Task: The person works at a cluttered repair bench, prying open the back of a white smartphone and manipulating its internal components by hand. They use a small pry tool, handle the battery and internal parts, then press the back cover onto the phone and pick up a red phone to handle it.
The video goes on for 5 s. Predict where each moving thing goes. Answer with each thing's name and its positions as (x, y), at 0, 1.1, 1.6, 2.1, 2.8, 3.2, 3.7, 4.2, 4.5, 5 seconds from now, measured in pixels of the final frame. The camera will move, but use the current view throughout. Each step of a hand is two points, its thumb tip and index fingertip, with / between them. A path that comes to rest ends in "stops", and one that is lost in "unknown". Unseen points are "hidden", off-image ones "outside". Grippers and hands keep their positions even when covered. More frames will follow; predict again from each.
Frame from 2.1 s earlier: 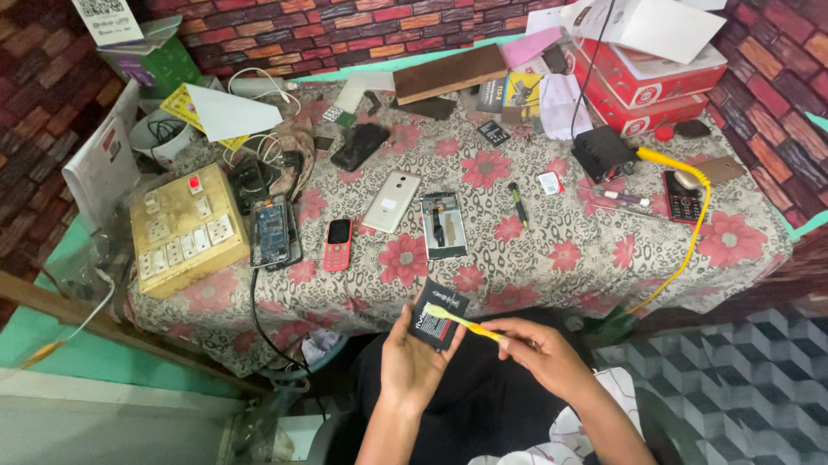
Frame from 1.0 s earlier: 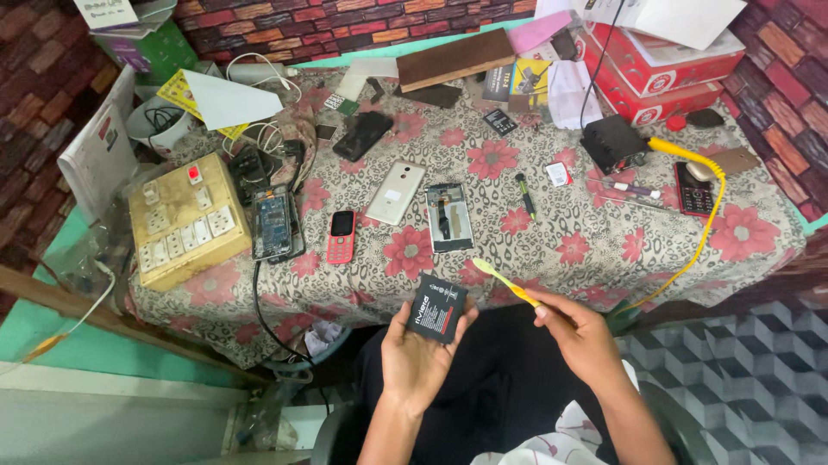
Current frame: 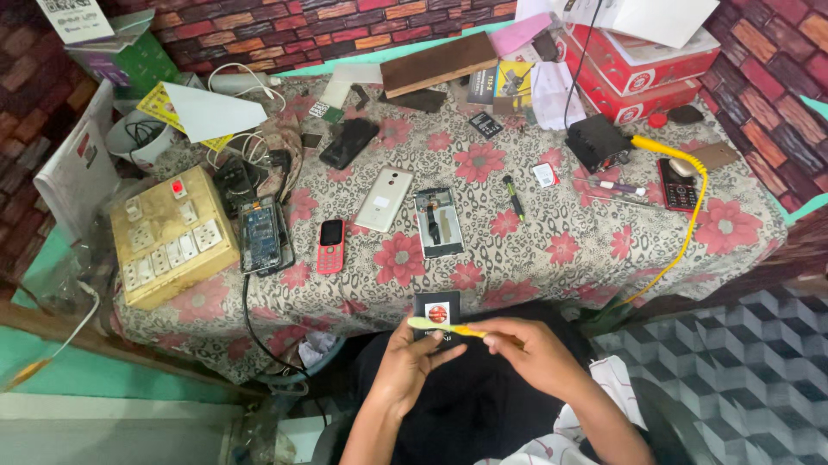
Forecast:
black phone battery: (437, 319) (437, 262) (402, 251) (413, 254) (441, 262) (443, 261) (443, 262) (455, 267) stops
yellow toothbrush: (463, 331) (486, 217) (470, 242) (490, 234) (494, 212) stops
left hand: (438, 332)/(440, 304) (439, 257)/(438, 243) (395, 245)/(402, 239) (413, 248)/(416, 244) (443, 259)/(444, 248) (446, 258)/(449, 253) (446, 258)/(449, 253) (457, 268)/(456, 254) (457, 263)/(456, 250) (452, 264)/(449, 249)
right hand: (493, 337)/(477, 321) (507, 235)/(495, 225) (488, 259)/(476, 252) (513, 251)/(503, 242) (436, 222)/(436, 209) (432, 222)/(428, 219) (435, 218)/(442, 201) (442, 215)/(434, 194) (438, 213)/(423, 198) (443, 219)/(421, 200)

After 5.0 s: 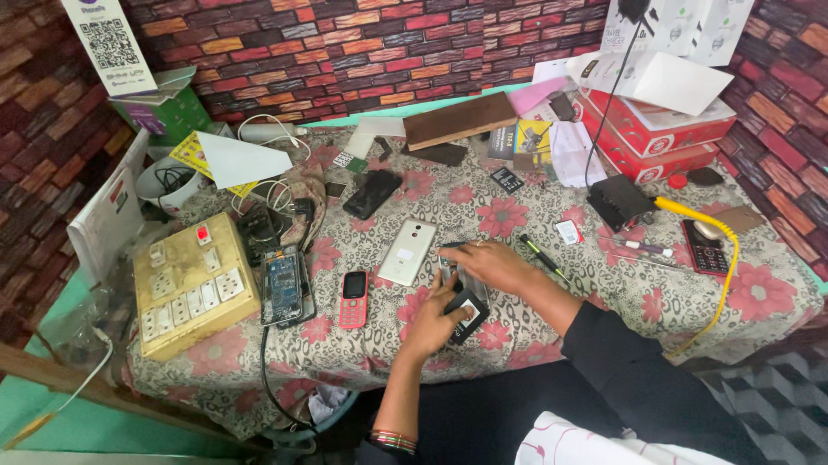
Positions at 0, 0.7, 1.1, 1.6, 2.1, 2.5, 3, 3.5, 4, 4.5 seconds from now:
right hand: (461, 267)/(439, 249) (460, 257)/(451, 244) (463, 270)/(455, 261) (460, 266)/(458, 258) (464, 269)/(462, 264) (458, 263)/(456, 260) (459, 262)/(461, 259) (457, 262)/(461, 255) (456, 261)/(457, 255) (455, 263)/(450, 239)

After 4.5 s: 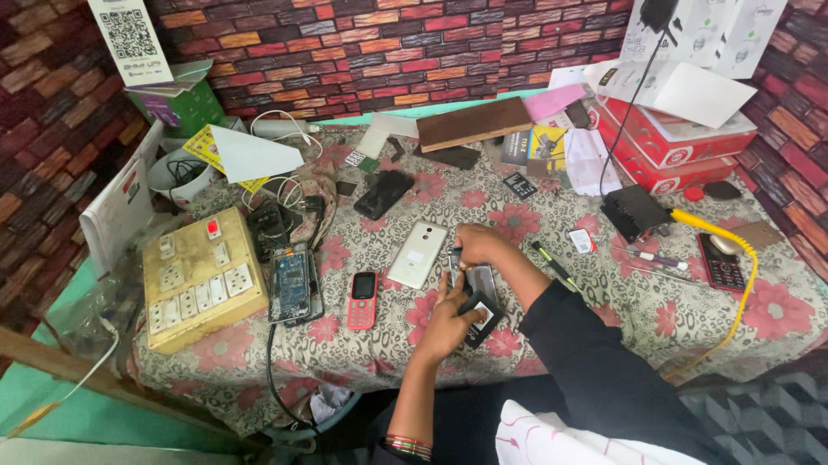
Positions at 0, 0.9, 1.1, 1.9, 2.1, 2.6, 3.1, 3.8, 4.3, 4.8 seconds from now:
black phone battery: (481, 318) (479, 319) (478, 319) (481, 322) (481, 323) (480, 323) (478, 317) (472, 312) (453, 288) (466, 282)
left hand: (484, 316)/(481, 303) (481, 318)/(481, 299) (481, 318)/(481, 301) (483, 322)/(482, 308) (482, 322)/(481, 309) (483, 322)/(481, 309) (478, 313)/(473, 296) (472, 308)/(476, 295) (443, 277)/(436, 258) (468, 317)/(454, 273)
right hand: (463, 267)/(458, 243) (452, 268)/(448, 257) (456, 272)/(449, 257) (457, 274)/(451, 258) (457, 275)/(451, 258) (457, 275)/(454, 258) (460, 270)/(447, 255) (458, 269)/(444, 250) (461, 283)/(453, 260) (474, 273)/(472, 252)

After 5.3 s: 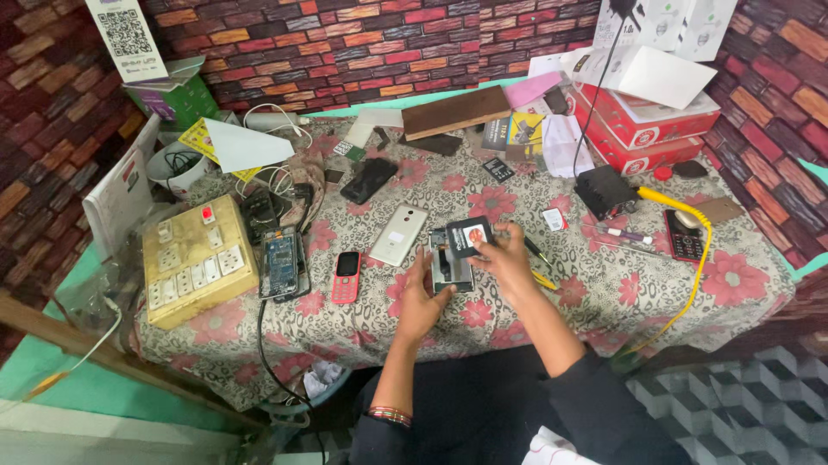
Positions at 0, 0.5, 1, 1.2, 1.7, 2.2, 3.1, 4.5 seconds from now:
black phone battery: (471, 236) (470, 260) (454, 264) stops
left hand: (455, 290)/(421, 246) (457, 293)/(437, 256) (445, 280)/(438, 262) (443, 280)/(437, 264) (443, 281)/(436, 265) (448, 282)/(438, 267) stops
right hand: (474, 242)/(491, 222) (471, 269)/(481, 246) (465, 278)/(464, 259) (464, 281)/(462, 262) (463, 281)/(458, 266) (462, 277)/(459, 270) (461, 254)/(461, 243) (462, 256)/(462, 246)

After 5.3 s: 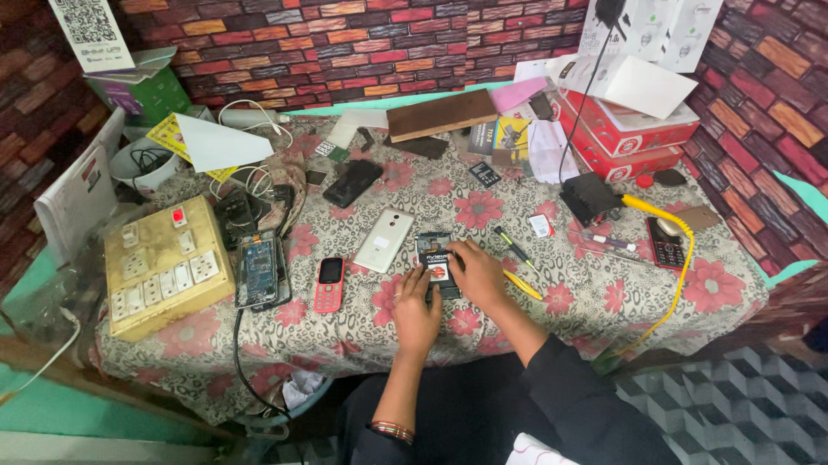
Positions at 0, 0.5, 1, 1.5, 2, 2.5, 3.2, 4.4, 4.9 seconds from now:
silver-white smartphone back cover: (384, 240) (384, 240) (384, 240) (384, 240) (384, 240) (384, 240) (386, 236) (436, 267) (437, 266)
left hand: (435, 288)/(428, 271) (435, 287)/(428, 271) (436, 286)/(428, 271) (436, 287)/(428, 270) (438, 288)/(428, 270) (459, 299)/(441, 271) (405, 263)/(382, 238) (448, 288)/(421, 262) (442, 286)/(421, 258)
right hand: (450, 256)/(449, 248) (451, 256)/(448, 249) (449, 254)/(447, 249) (448, 255)/(448, 251) (438, 250)/(443, 248) (444, 256)/(448, 253) (450, 254)/(449, 248) (501, 255)/(501, 242) (475, 265)/(470, 259)

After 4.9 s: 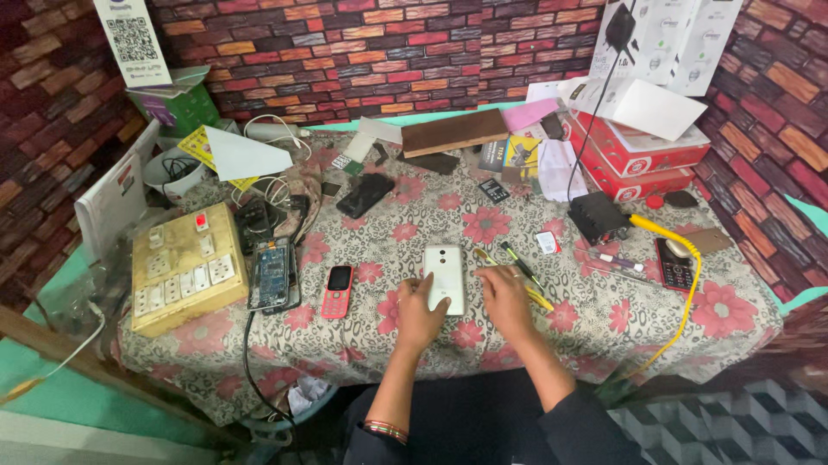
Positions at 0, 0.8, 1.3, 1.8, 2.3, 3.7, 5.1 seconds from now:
silver-white smartphone back cover: (444, 279) (452, 273) (440, 294) (432, 297) (430, 291) (426, 296) (430, 298)
left hand: (449, 299)/(429, 270) (448, 283)/(445, 261) (418, 309)/(422, 296) (410, 308)/(408, 298) (401, 302)/(389, 272) (389, 299)/(386, 281) (389, 304)/(388, 288)
right hand: (482, 279)/(477, 273) (463, 283)/(490, 236) (467, 293)/(468, 268) (465, 300)/(464, 279) (474, 285)/(469, 261) (471, 294)/(463, 270) (465, 276)/(466, 270)

